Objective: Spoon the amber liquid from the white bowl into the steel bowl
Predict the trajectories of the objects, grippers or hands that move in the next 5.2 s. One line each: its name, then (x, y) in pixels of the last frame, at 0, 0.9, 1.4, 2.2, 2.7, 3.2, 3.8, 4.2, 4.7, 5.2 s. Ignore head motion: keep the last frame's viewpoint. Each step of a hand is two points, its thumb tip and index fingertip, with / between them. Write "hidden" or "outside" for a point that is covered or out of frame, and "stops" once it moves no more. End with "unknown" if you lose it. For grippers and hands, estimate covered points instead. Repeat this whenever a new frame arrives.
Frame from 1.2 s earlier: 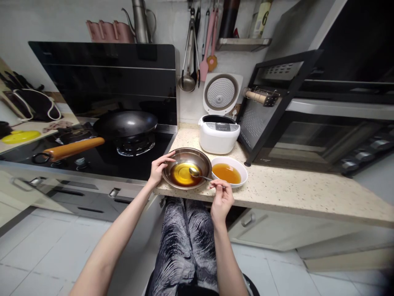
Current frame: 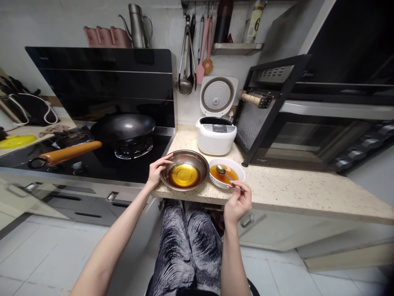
metal spoon: (228, 177) (220, 177) (200, 181) (194, 182) (193, 182) (199, 180) (213, 176) (225, 176) (223, 176) (222, 175)
right hand: (239, 186)/(234, 185) (223, 189)/(215, 187) (213, 188)/(207, 188) (205, 185)/(200, 187) (208, 185)/(203, 186) (215, 185)/(210, 187) (231, 185)/(226, 186) (242, 185)/(238, 185) (227, 187)/(222, 185) (223, 190)/(214, 187)

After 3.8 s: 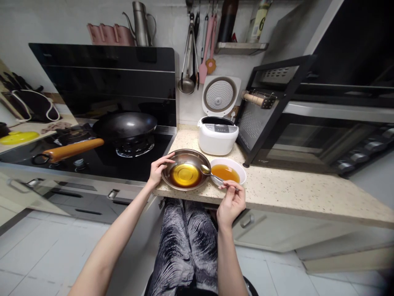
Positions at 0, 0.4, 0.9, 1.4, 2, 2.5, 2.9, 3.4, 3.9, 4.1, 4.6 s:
metal spoon: (214, 176) (227, 176) (225, 176) (223, 175) (199, 180) (197, 182) (194, 182) (193, 182) (194, 180) (197, 180) (208, 175)
right hand: (232, 186)/(227, 186) (244, 185)/(240, 185) (229, 187)/(223, 185) (225, 190)/(215, 187) (211, 187)/(206, 188) (205, 186)/(200, 188) (205, 185)/(200, 187) (209, 184)/(203, 186) (208, 183)/(204, 187) (211, 184)/(207, 187) (224, 185)/(220, 187)

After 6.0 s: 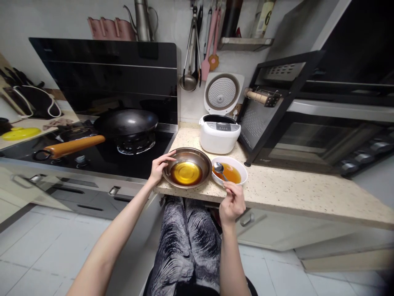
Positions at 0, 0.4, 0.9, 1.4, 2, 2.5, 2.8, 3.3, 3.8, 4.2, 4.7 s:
metal spoon: (223, 174) (204, 177) (199, 178) (196, 179) (203, 177) (216, 175) (224, 174) (228, 175) (223, 173) (224, 174) (202, 175)
right hand: (229, 189)/(224, 187) (215, 187)/(210, 187) (207, 183)/(201, 184) (210, 181)/(205, 183) (219, 183)/(213, 184) (233, 184)/(228, 185) (241, 185)/(235, 184) (239, 186)/(234, 184) (221, 188)/(212, 186) (232, 190)/(227, 188) (213, 185)/(208, 187)

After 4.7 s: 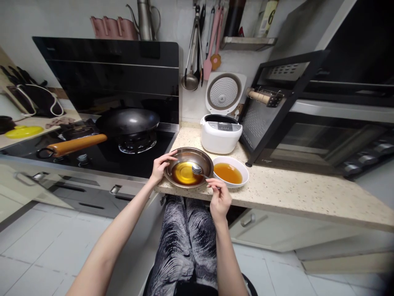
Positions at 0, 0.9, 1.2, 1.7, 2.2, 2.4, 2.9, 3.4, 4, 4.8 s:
metal spoon: (204, 175) (195, 181) (195, 180) (196, 179) (196, 178) (201, 177) (210, 171) (229, 169) (229, 173) (208, 176)
right hand: (214, 185)/(209, 186) (210, 182)/(203, 186) (211, 181)/(204, 186) (210, 181)/(205, 185) (216, 181)/(209, 187) (219, 181)/(212, 186) (231, 178)/(223, 182) (249, 180)/(239, 183) (228, 184)/(222, 184) (225, 186)/(218, 188)

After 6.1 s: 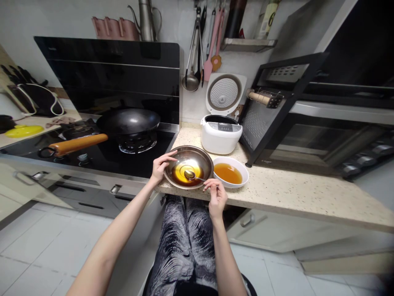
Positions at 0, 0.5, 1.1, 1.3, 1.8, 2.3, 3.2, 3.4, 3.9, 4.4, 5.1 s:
metal spoon: (198, 178) (206, 176) (224, 172) (230, 174) (228, 174) (226, 175) (201, 177) (199, 177) (198, 180) (205, 177) (229, 174)
right hand: (214, 184)/(207, 188) (221, 183)/(215, 186) (241, 182)/(234, 184) (244, 184)/(236, 185) (225, 187)/(217, 187) (230, 188)/(224, 187) (214, 183)/(208, 187) (212, 183)/(206, 187) (214, 182)/(208, 186) (222, 183)/(216, 186) (246, 184)/(238, 185)

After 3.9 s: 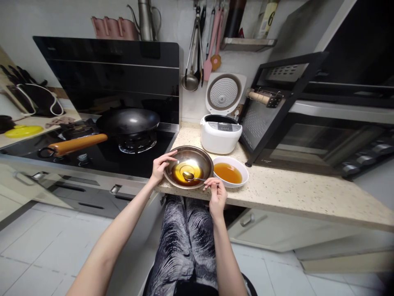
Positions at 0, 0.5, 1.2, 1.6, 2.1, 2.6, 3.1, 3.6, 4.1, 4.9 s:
metal spoon: (198, 179) (205, 176) (229, 173) (230, 175) (226, 174) (211, 175) (200, 178) (198, 179) (205, 176) (226, 172)
right hand: (213, 182)/(208, 186) (222, 183)/(216, 186) (245, 184)/(238, 185) (235, 186)/(229, 185) (224, 187)/(216, 187) (226, 186)/(220, 189) (212, 183)/(206, 187) (212, 182)/(206, 187) (221, 183)/(215, 186) (245, 182)/(237, 184)

